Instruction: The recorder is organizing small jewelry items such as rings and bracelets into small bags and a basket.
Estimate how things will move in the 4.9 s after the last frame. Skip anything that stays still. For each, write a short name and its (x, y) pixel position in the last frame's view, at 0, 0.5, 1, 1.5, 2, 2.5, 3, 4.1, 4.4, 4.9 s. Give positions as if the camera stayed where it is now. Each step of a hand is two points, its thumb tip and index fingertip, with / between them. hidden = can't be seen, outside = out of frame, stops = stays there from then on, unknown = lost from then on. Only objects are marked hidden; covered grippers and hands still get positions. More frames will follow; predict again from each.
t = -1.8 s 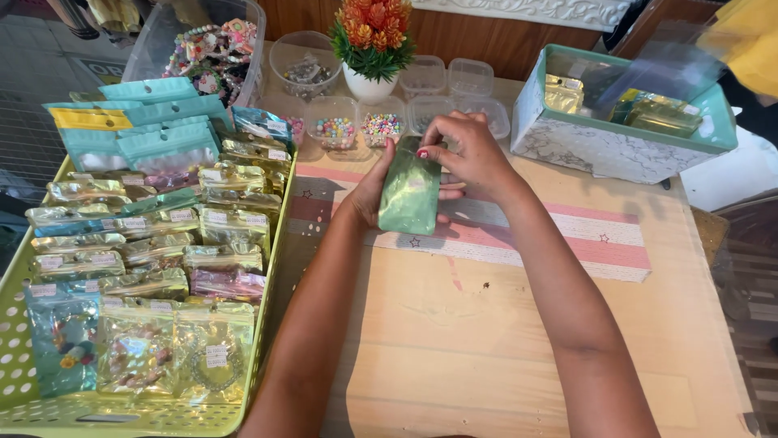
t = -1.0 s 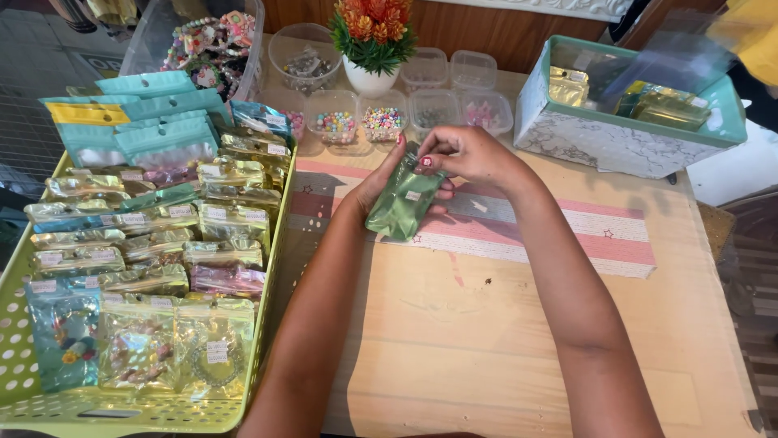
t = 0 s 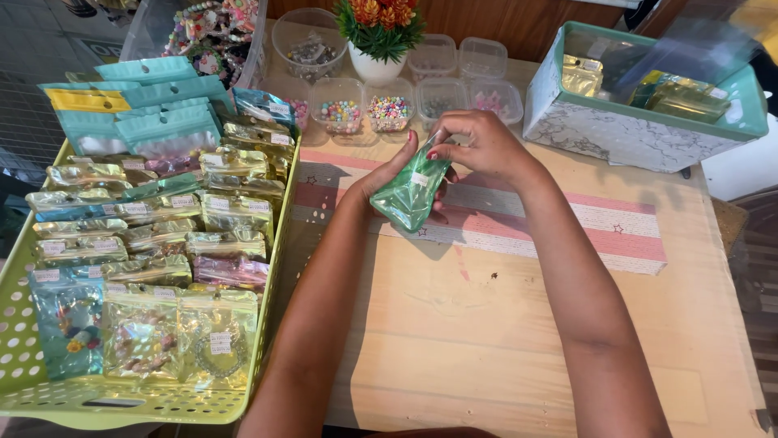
green zip pouch: (411, 189) (401, 184) (427, 166) (431, 174) (427, 179) (424, 183) (420, 183) (428, 180) (427, 183) (428, 188)
black bead bracelet: hidden hidden hidden hidden hidden hidden (412, 45) (450, 113) (451, 127) (445, 160)
left hand: (407, 131)/(451, 182) (403, 130)/(437, 171) (356, 69)/(382, 85) (234, 19)/(226, 7) (240, 25)/(231, 10) outside outside/(406, 1) (457, 87)/(436, 74) (459, 119)/(445, 102) (464, 136)/(455, 120)
right hand: (432, 155)/(439, 148) (431, 155)/(427, 145) (469, 139)/(457, 129) (461, 146)/(463, 127) (453, 154)/(452, 136) (447, 161)/(444, 140) (444, 171)/(437, 135) (452, 169)/(440, 124) (451, 173)/(435, 122) (451, 169)/(444, 124)

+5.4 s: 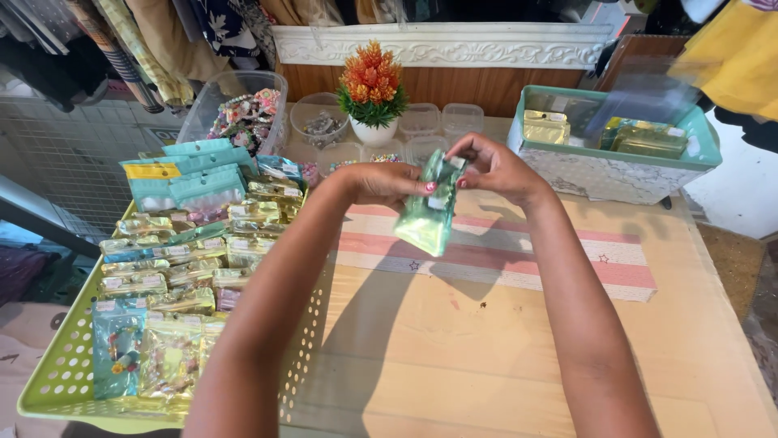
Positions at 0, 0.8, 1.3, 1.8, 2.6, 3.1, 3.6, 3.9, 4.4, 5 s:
green zip pouch: (429, 207) (441, 218) (431, 225) (434, 221) (441, 217) (441, 214) (443, 209) (446, 210) (452, 216) (455, 203)
black bead bracelet: (435, 198) (440, 222) (431, 222) (428, 225) (443, 215) (457, 200) (439, 223) (441, 226) (448, 225) (451, 220)
left hand: (434, 191)/(447, 195) (434, 187)/(469, 208) (440, 196)/(462, 213) (437, 190)/(464, 209) (446, 196)/(467, 190) (434, 184)/(480, 202) (437, 197)/(481, 193) (458, 220)/(483, 201) (463, 232)/(488, 206) (469, 206)/(487, 196)
right hand: (456, 185)/(450, 158) (470, 203)/(461, 192) (472, 218)/(460, 208) (475, 217)/(455, 210) (471, 224)/(468, 201) (487, 167)/(486, 161) (470, 196)/(462, 176) (472, 194)/(466, 175) (479, 214)/(468, 204) (482, 198)/(473, 182)

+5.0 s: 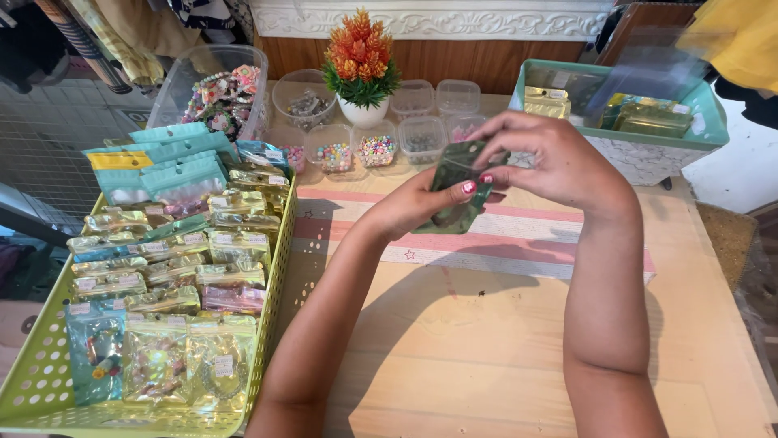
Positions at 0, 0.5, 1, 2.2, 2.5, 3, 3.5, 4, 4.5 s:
green zip pouch: (457, 189) (457, 173) (441, 175) (410, 146) (436, 87) (271, 214) (244, 356) (264, 344) (244, 336)
black bead bracelet: (452, 207) (452, 193) (441, 193) (416, 163) (440, 112) (285, 228) (255, 364) (269, 352) (251, 355)
left hand: (472, 192)/(490, 180) (464, 164)/(461, 146) (443, 146)/(438, 140) (395, 118)/(391, 116) (429, 53)/(410, 44) (241, 189)/(218, 176) (239, 374)/(235, 303) (252, 390)/(254, 293) (246, 406)/(258, 299)
right hand: (487, 184)/(478, 166) (480, 157)/(489, 126) (455, 152)/(461, 137) (433, 168)/(423, 151) (406, 193)/(403, 187) (410, 193)/(405, 190) (411, 199)/(406, 195) (412, 199)/(406, 196) (407, 203)/(404, 198)

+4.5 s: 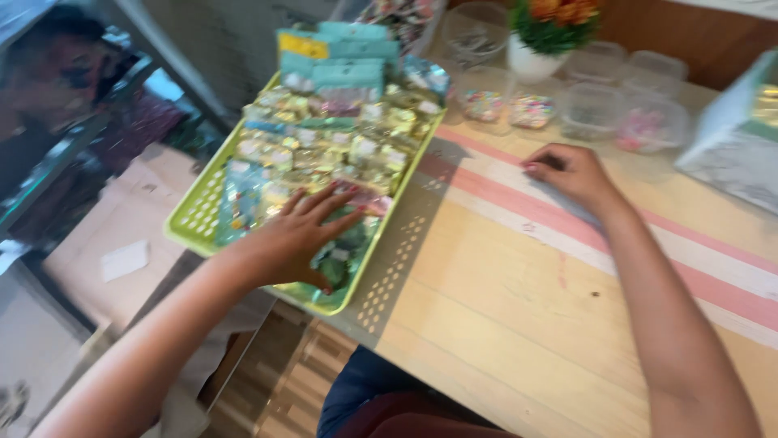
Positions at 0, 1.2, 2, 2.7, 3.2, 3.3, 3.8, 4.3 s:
gold zip pouch: hidden hidden outside (569, 163) (564, 169) (563, 169) (560, 182) (551, 180)
left hand: (327, 292)/(365, 206) (575, 125)/(578, 127) (584, 130)/(584, 128) (547, 102)/(621, 134) (550, 113)/(607, 146) (547, 111)/(604, 135) (557, 122)/(595, 170) (565, 128)/(592, 162)
right hand: (528, 171)/(526, 165) (761, 85)/(771, 78) outside (618, 132)/(617, 127) (587, 142)/(587, 118) (584, 145)/(583, 122) (584, 135)/(595, 139) (594, 156)/(592, 153)

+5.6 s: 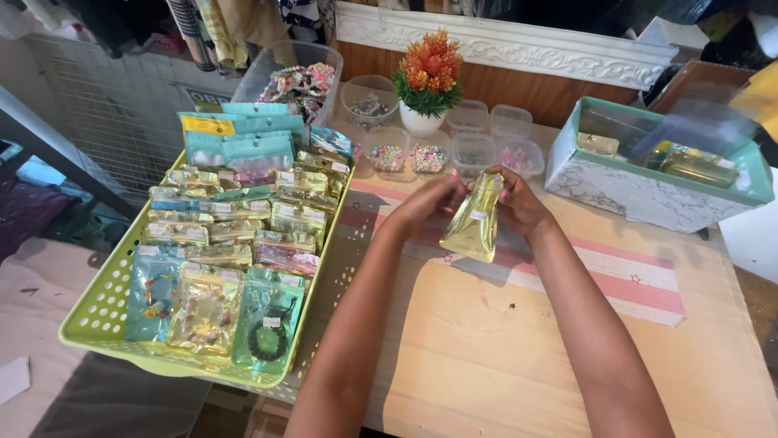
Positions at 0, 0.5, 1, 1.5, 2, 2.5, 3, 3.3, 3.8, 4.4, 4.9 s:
gold zip pouch: (474, 219) (462, 248) (465, 250) (460, 251) (456, 234) (458, 234) (452, 241) (454, 238) (461, 234) (482, 214) (491, 191)
white pearl bead bracelet: hidden hidden hidden (332, 55) (479, 165) (480, 187) (491, 201) (495, 186) (481, 200) (481, 211) (478, 188)
left hand: (455, 173)/(458, 197) (368, 53)/(352, 44) (303, 86)/(296, 84) (323, 36)/(313, 21) (481, 141)/(485, 126) (468, 174)/(481, 167) (475, 201)/(487, 195) (488, 191)/(495, 174) (477, 205)/(469, 189) (498, 172)/(478, 152) (489, 188)/(484, 161)
right hand: (503, 192)/(485, 173) (483, 223)/(459, 207) (486, 227)/(461, 209) (484, 229)/(455, 209) (473, 225)/(447, 204) (500, 204)/(447, 189) (476, 230)/(447, 184) (481, 228)/(448, 200) (491, 235)/(456, 192) (515, 207)/(479, 168) (527, 178)/(497, 147)

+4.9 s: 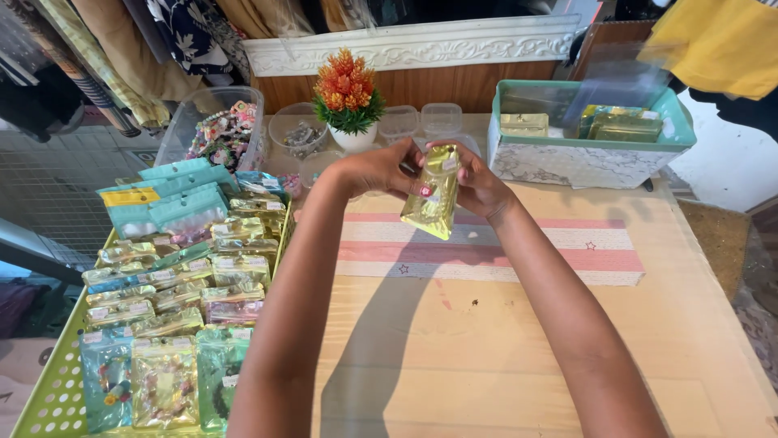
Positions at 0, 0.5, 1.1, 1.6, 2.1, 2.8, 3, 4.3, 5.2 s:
gold zip pouch: (433, 192) (422, 172) (413, 173) (412, 172) (422, 165) (415, 171) (410, 170) (407, 168) (271, 179)
white pearl bead bracelet: (424, 191) (420, 171) (412, 174) (411, 174) (421, 170) (414, 174) (410, 175) (407, 173) (270, 186)
left hand: (428, 191)/(422, 164) (425, 191)/(408, 162) (412, 185)/(400, 178) (407, 177)/(399, 175) (406, 179)/(408, 173) (411, 183)/(406, 176) (405, 179)/(400, 169) (404, 175)/(400, 165) (264, 197)/(250, 159)
right hand: (461, 173)/(430, 148) (448, 142)/(437, 137) (417, 176)/(415, 159) (418, 177)/(418, 163) (429, 177)/(425, 161) (419, 180)/(417, 165) (417, 183)/(416, 165) (415, 189)/(414, 175) (409, 199)/(402, 191)

